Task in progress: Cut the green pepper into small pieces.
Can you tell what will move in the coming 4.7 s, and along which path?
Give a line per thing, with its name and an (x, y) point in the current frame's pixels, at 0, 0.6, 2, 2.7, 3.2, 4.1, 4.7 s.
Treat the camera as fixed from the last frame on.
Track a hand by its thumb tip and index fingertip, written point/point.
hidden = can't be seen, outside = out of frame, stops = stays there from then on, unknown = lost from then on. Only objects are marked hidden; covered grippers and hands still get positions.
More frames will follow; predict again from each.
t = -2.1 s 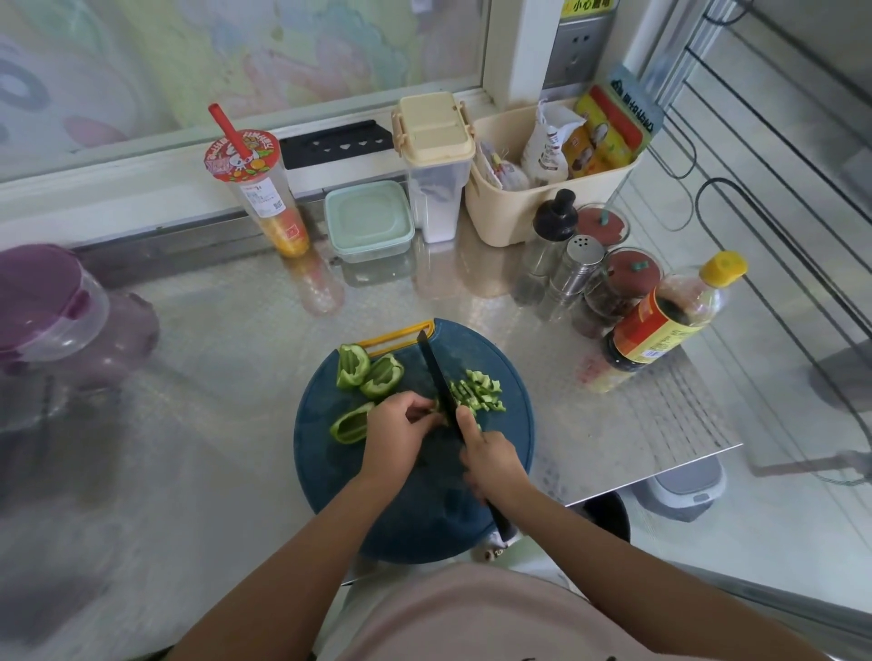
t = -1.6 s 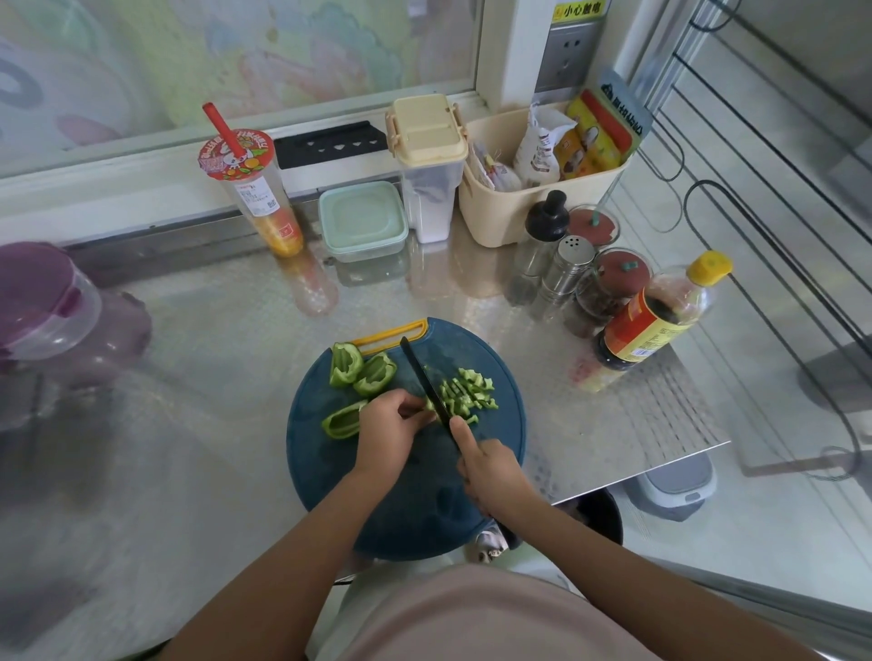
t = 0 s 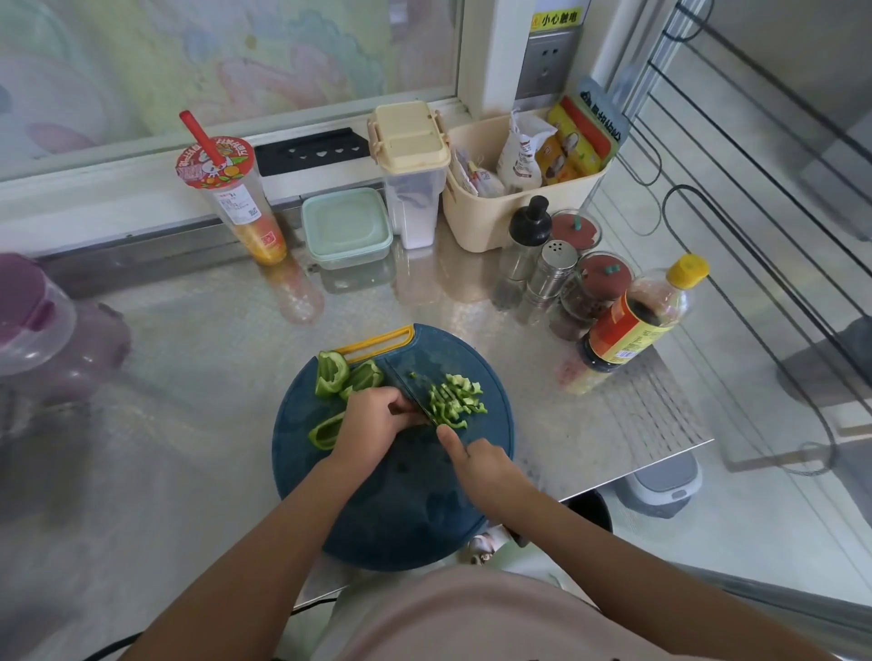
black kitchen knife: (433, 421) (433, 413) (433, 424) (440, 437) (436, 435) (444, 430) (459, 412)
left hand: (429, 419)/(415, 417) (416, 421)/(415, 416) (420, 420)/(419, 419) (415, 419)/(414, 417) (413, 415)/(416, 414) (418, 415)/(418, 418) (386, 359)/(377, 342)
right hand: (440, 428)/(451, 472) (434, 400)/(442, 450) (433, 406)/(436, 450) (447, 421)/(459, 479) (440, 423)/(451, 473) (447, 409)/(452, 458) (461, 396)/(477, 451)

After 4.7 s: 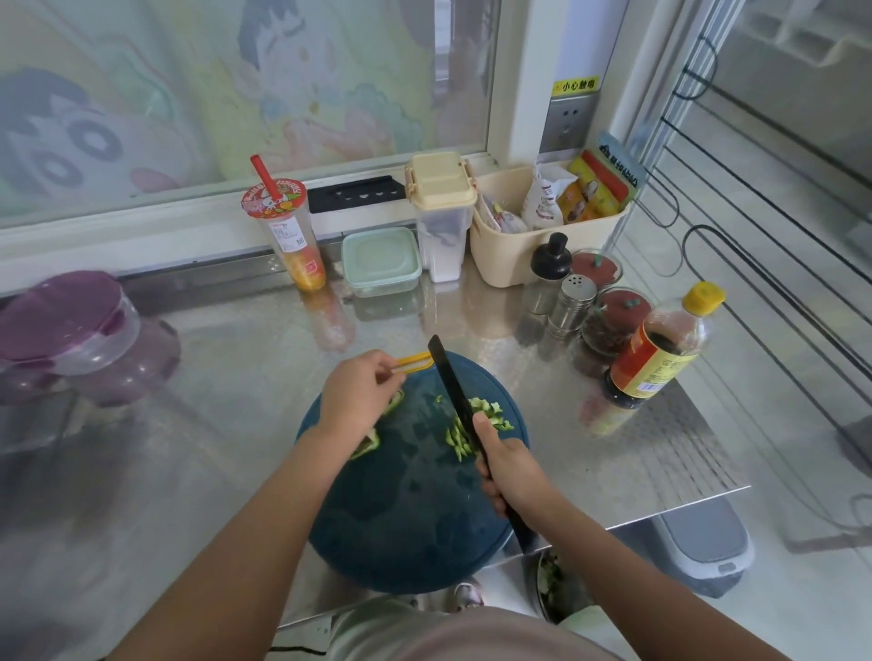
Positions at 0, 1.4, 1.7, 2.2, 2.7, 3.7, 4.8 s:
black kitchen knife: (473, 428) (438, 459) (439, 459) (440, 452) (437, 462) stops
green pepper chunk: (392, 399) (415, 449) (417, 450) (414, 448) (414, 449) (410, 455) (409, 456)
left hand: (405, 374)/(398, 358) (442, 452)/(407, 426) (444, 455)/(412, 424) (433, 463)/(412, 426) (433, 465)/(407, 429) (436, 459)/(403, 426) (442, 463)/(398, 425)
right hand: (475, 412)/(488, 468) (445, 471)/(466, 515) (445, 466)/(464, 516) (439, 442)/(449, 490) (441, 463)/(465, 519) (434, 473)/(457, 512) (435, 473)/(457, 517)

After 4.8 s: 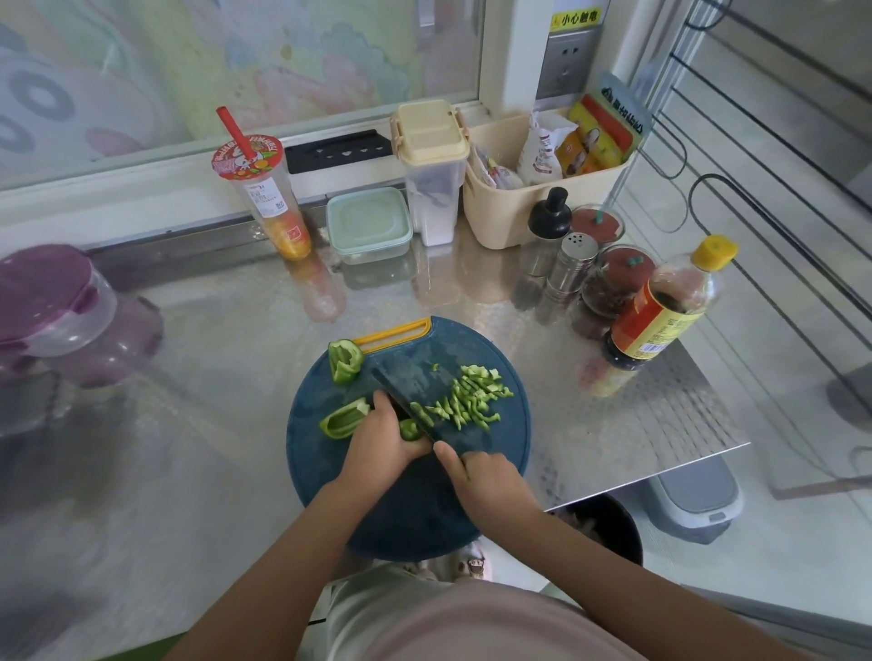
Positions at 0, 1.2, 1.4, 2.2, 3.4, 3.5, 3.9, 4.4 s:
black kitchen knife: (431, 436) (440, 427) (436, 430) (421, 421) (442, 441) (442, 440) (436, 441) (440, 434)
left hand: (441, 432)/(394, 396) (432, 426)/(396, 397) (432, 430)/(396, 398) (425, 430)/(394, 399) (434, 444)/(402, 412) stops
right hand: (435, 443)/(459, 485) (443, 429)/(468, 479) (443, 434)/(470, 485) (422, 424)/(439, 467) (444, 430)/(464, 481) (445, 430)/(465, 479) (435, 428)/(447, 474) (440, 411)/(452, 465)

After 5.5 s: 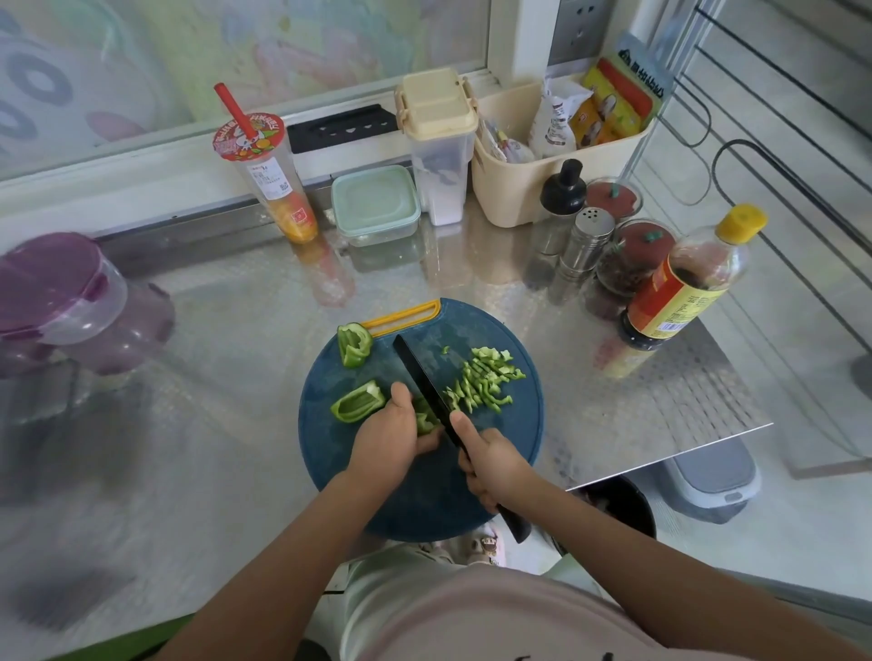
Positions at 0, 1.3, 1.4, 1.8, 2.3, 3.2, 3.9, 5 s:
black kitchen knife: (450, 424) (451, 420) (452, 421) (447, 421) (424, 402) (451, 422) (444, 428) (446, 432)
left hand: (439, 423)/(405, 395) (440, 421)/(405, 406) (440, 420)/(405, 406) (438, 419)/(405, 403) (434, 417)/(402, 403) (437, 423)/(404, 415) (438, 425)/(404, 411) (431, 435)/(404, 421)
right hand: (449, 410)/(468, 461) (448, 401)/(478, 456) (449, 401)/(478, 456) (447, 408)/(469, 454) (421, 383)/(435, 436) (453, 401)/(475, 460) (444, 412)/(466, 465) (448, 410)/(470, 471)

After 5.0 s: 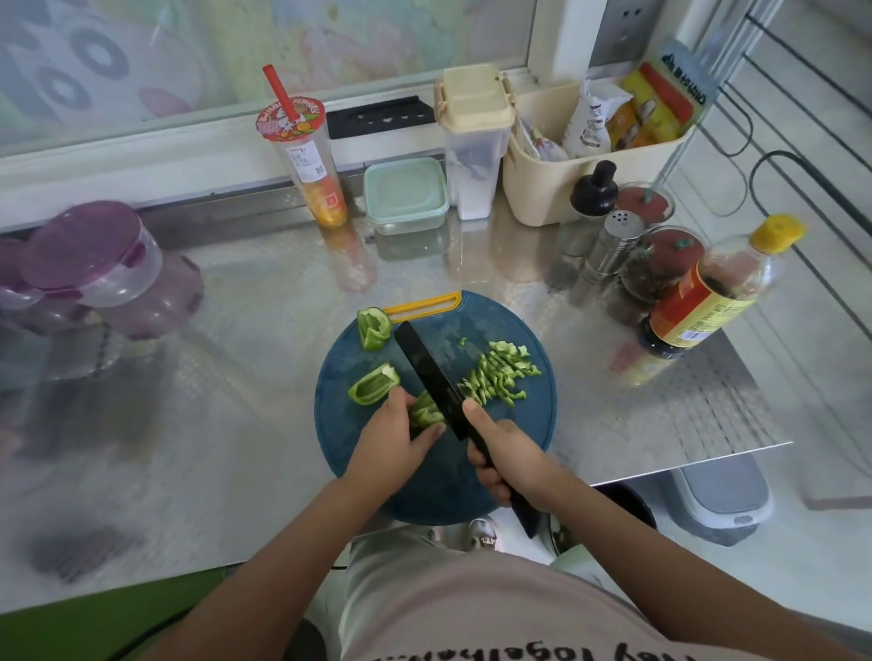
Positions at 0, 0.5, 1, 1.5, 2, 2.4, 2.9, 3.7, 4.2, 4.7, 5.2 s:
black kitchen knife: (459, 418) (462, 425) (449, 426) (438, 402) (451, 420) (447, 425) (439, 416) (442, 413) (456, 408) (450, 417) (436, 418)
left hand: (443, 422)/(418, 406) (442, 421)/(418, 409) (439, 422)/(418, 416) (438, 418)/(417, 416) (430, 417)/(421, 416) (433, 412)/(419, 425) (436, 410)/(417, 430) (436, 408)/(420, 415) (431, 414)/(422, 392) (438, 409)/(423, 426) (431, 412)/(418, 433)
right hand: (463, 398)/(480, 459) (463, 405)/(480, 465) (447, 413)/(458, 464) (442, 378)/(444, 433) (454, 401)/(469, 459) (449, 418)/(471, 471) (449, 419)/(460, 477) (445, 413)/(459, 467) (457, 389)/(466, 441) (453, 408)/(469, 467) (443, 425)/(457, 477)

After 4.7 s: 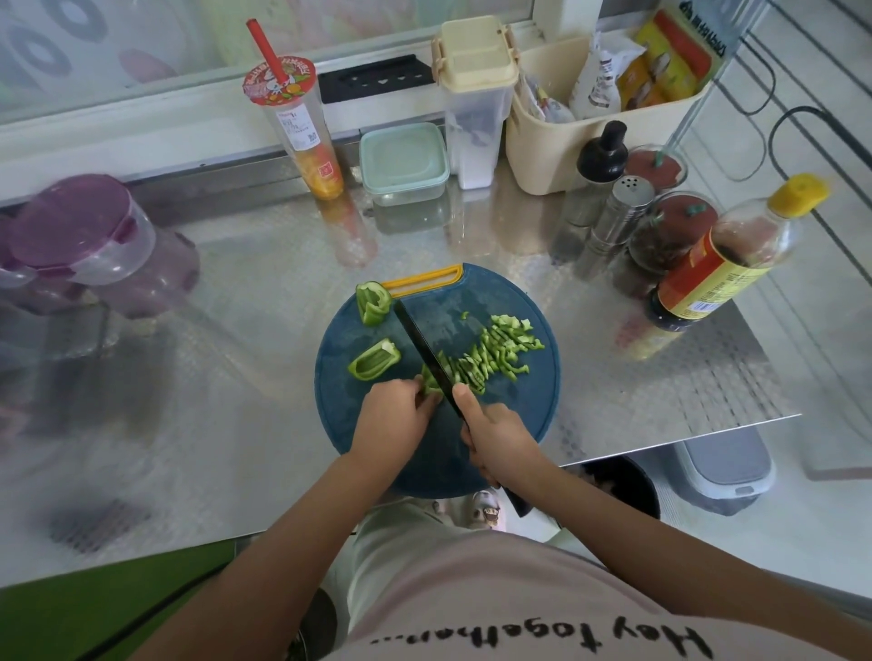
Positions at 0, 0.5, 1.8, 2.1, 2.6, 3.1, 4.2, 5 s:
black kitchen knife: (451, 393) (437, 393) (465, 392) (457, 398) (443, 388) (435, 379) (460, 399) (454, 401)
right hand: (454, 383)/(471, 442) (445, 401)/(459, 452) (466, 376)/(483, 431) (459, 387)/(473, 445) (447, 393)/(453, 446) (456, 391)/(453, 406) (462, 388)/(476, 438) (454, 392)/(473, 448)

